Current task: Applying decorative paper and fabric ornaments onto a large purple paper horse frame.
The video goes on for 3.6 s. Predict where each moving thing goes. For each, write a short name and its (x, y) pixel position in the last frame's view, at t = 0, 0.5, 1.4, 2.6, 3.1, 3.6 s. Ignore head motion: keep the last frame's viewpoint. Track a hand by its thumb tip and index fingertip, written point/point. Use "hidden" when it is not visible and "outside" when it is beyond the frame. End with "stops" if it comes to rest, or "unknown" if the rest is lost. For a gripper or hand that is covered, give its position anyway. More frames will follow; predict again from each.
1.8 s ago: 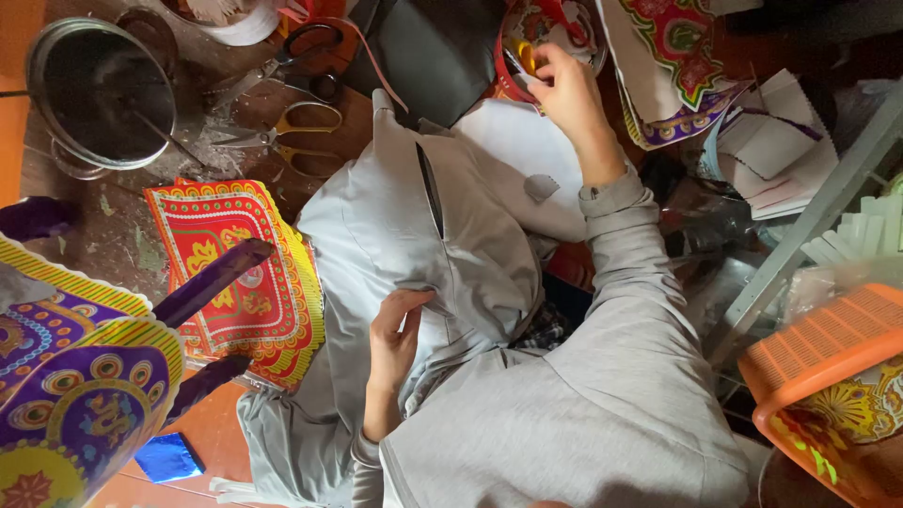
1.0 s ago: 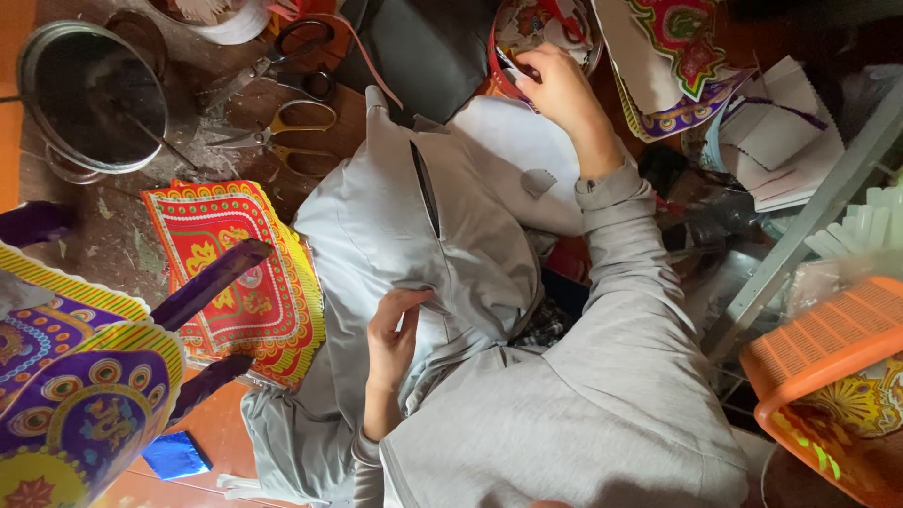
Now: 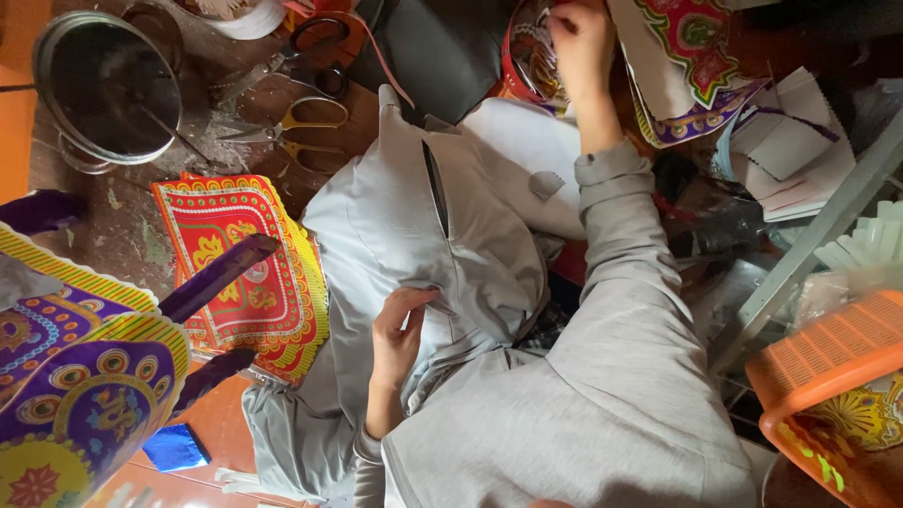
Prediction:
right hand: (552, 16)/(557, 9) (571, 11)/(575, 12) (516, 17)/(522, 24) (535, 83)/(531, 74) (558, 68)/(554, 40) (564, 76)/(557, 65)

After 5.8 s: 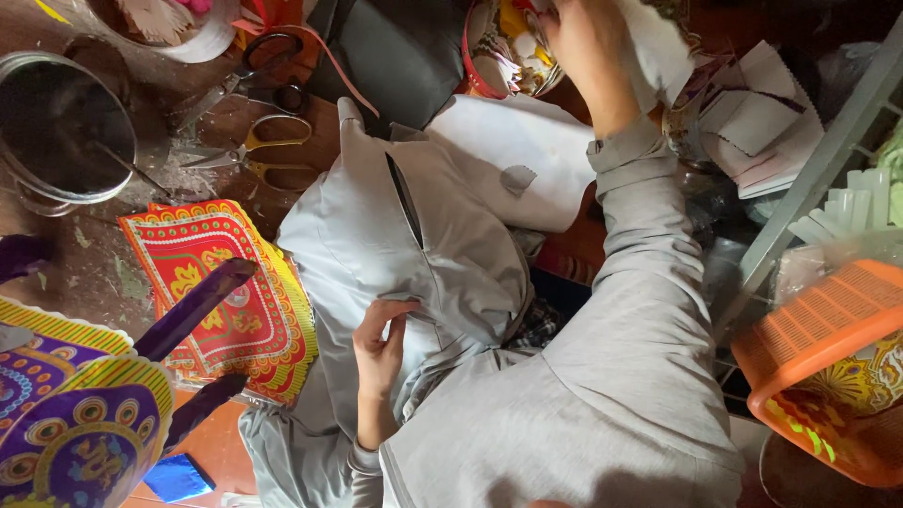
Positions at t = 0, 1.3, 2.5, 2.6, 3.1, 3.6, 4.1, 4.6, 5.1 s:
black and white paper eye: hidden hidden hidden hidden hidden hidden (518, 38) (527, 44) (345, 322)
stack of patterned paper cutouts: hidden (674, 48) (633, 34) stops
left hand: (402, 316)/(411, 305) (404, 312)/(414, 302) (404, 309)/(413, 300) (404, 309)/(412, 300) (404, 311)/(412, 300) (406, 311)/(414, 300) (410, 311)/(417, 301) (411, 317)/(418, 306) (348, 325)/(362, 307)

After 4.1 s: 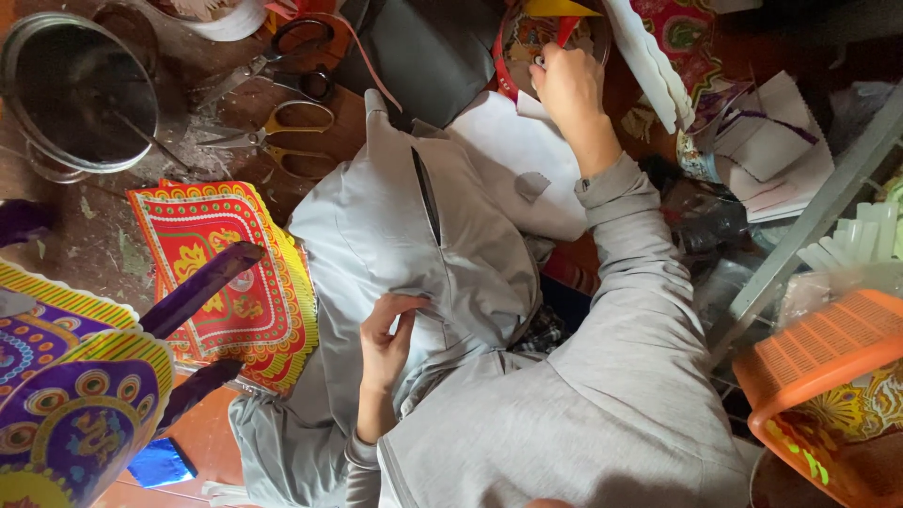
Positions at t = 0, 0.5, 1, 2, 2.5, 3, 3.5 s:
black and white paper eye: (540, 61) (550, 68) (350, 315) (341, 367) (357, 371) (371, 357) (366, 365)
left hand: (412, 311)/(421, 302) (410, 317)/(420, 306) (348, 319)/(362, 302) (349, 367)/(336, 368) (369, 374)/(357, 371) (364, 362)/(365, 357) (361, 368)/(354, 361)
right hand: (532, 67)/(547, 62) (558, 48)/(556, 39) (373, 300)/(353, 303) (451, 182)/(446, 177) (376, 360)/(373, 359) unknown

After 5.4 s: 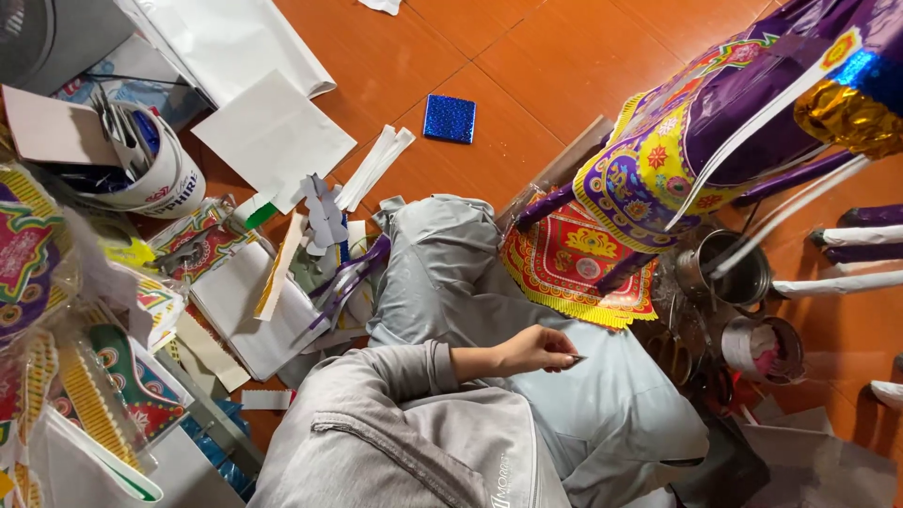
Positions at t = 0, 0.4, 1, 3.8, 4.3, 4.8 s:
black and white paper eye: (576, 358) (574, 356) (552, 324) (553, 317) (554, 307) (540, 273)
black and white paper eye: hidden (737, 448) (575, 329) hidden hidden hidden
left hand: (571, 360)/(576, 359) (572, 358)/(574, 357) (561, 338)/(559, 321) (560, 323)/(553, 310) (559, 314)/(554, 301) (541, 274)/(534, 270)

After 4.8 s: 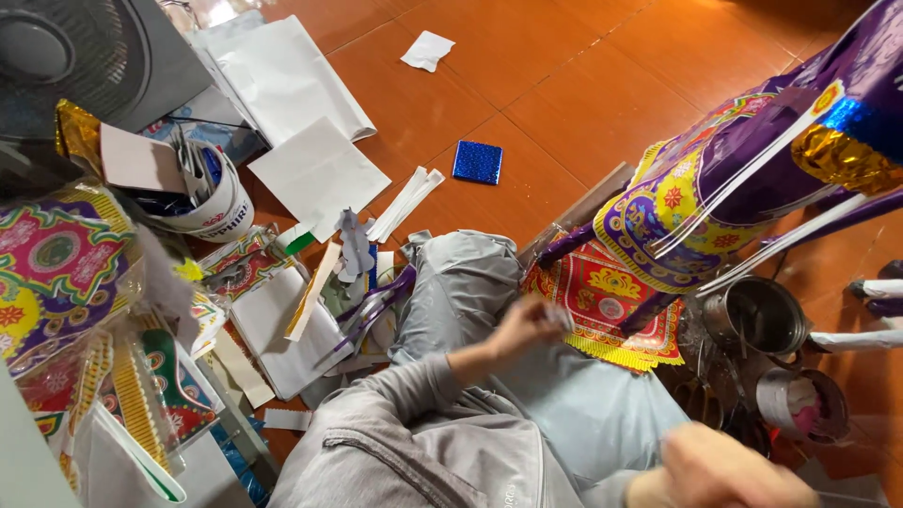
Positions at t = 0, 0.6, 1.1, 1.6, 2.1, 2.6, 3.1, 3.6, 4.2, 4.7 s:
black and white paper eye: (557, 319) (543, 216) (554, 319) (550, 319) (551, 271) (579, 239) (760, 106) (834, 39) (838, 44) hidden
black and white paper eye: hidden hidden (578, 327) (594, 336) (590, 343) (631, 340) outside outside outside hidden
left hand: (558, 320)/(552, 316) (527, 227)/(522, 220) (565, 331)/(558, 317) (561, 335)/(558, 317) (546, 281)/(554, 273) (572, 246)/(580, 231) (746, 109)/(750, 104) (834, 23)/(828, 17) (820, 42)/(832, 27) (801, 66)/(870, 40)
right hand: (681, 478)/(663, 459) (622, 369)/(612, 353) (578, 343)/(578, 340) (594, 339)/(600, 336) (594, 345)/(600, 342) (638, 343)/(644, 341) outside outside outside outside

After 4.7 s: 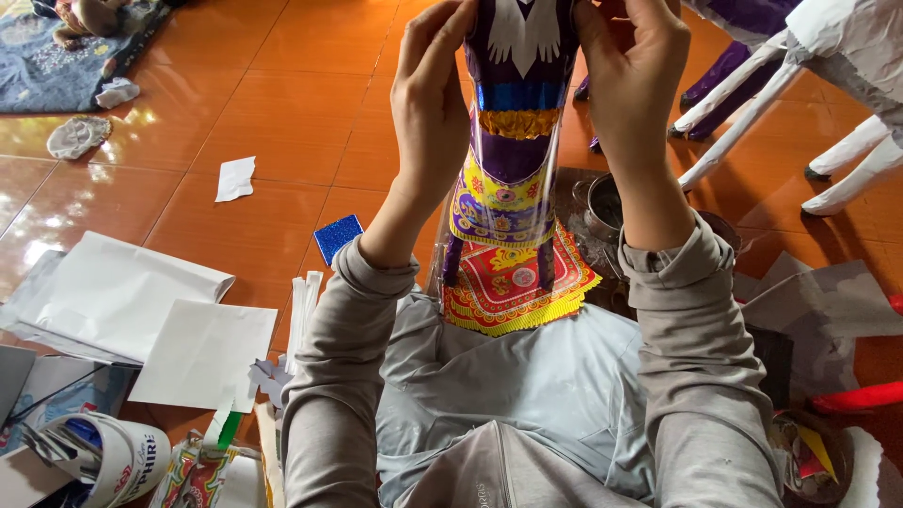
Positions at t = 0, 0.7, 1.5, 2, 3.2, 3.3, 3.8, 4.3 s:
large purple paper horse: (508, 152) (508, 152) (508, 152) (508, 152) (508, 152) (528, 128) (560, 170) (505, 158)
left hand: (451, 44)/(471, 2) (442, 58)/outside (429, 60)/(456, 19) (417, 104)/(444, 81) (499, 308)/(499, 303) (491, 300)/(487, 286) (490, 301)/(476, 283) (491, 296)/(481, 274)
right hand: (578, 7)/outside (593, 19)/outside (591, 23)/outside (614, 67)/(612, 39) (614, 275)/(619, 279) (615, 270)/(618, 275) (590, 315)/(594, 302) (586, 296)/(583, 274)

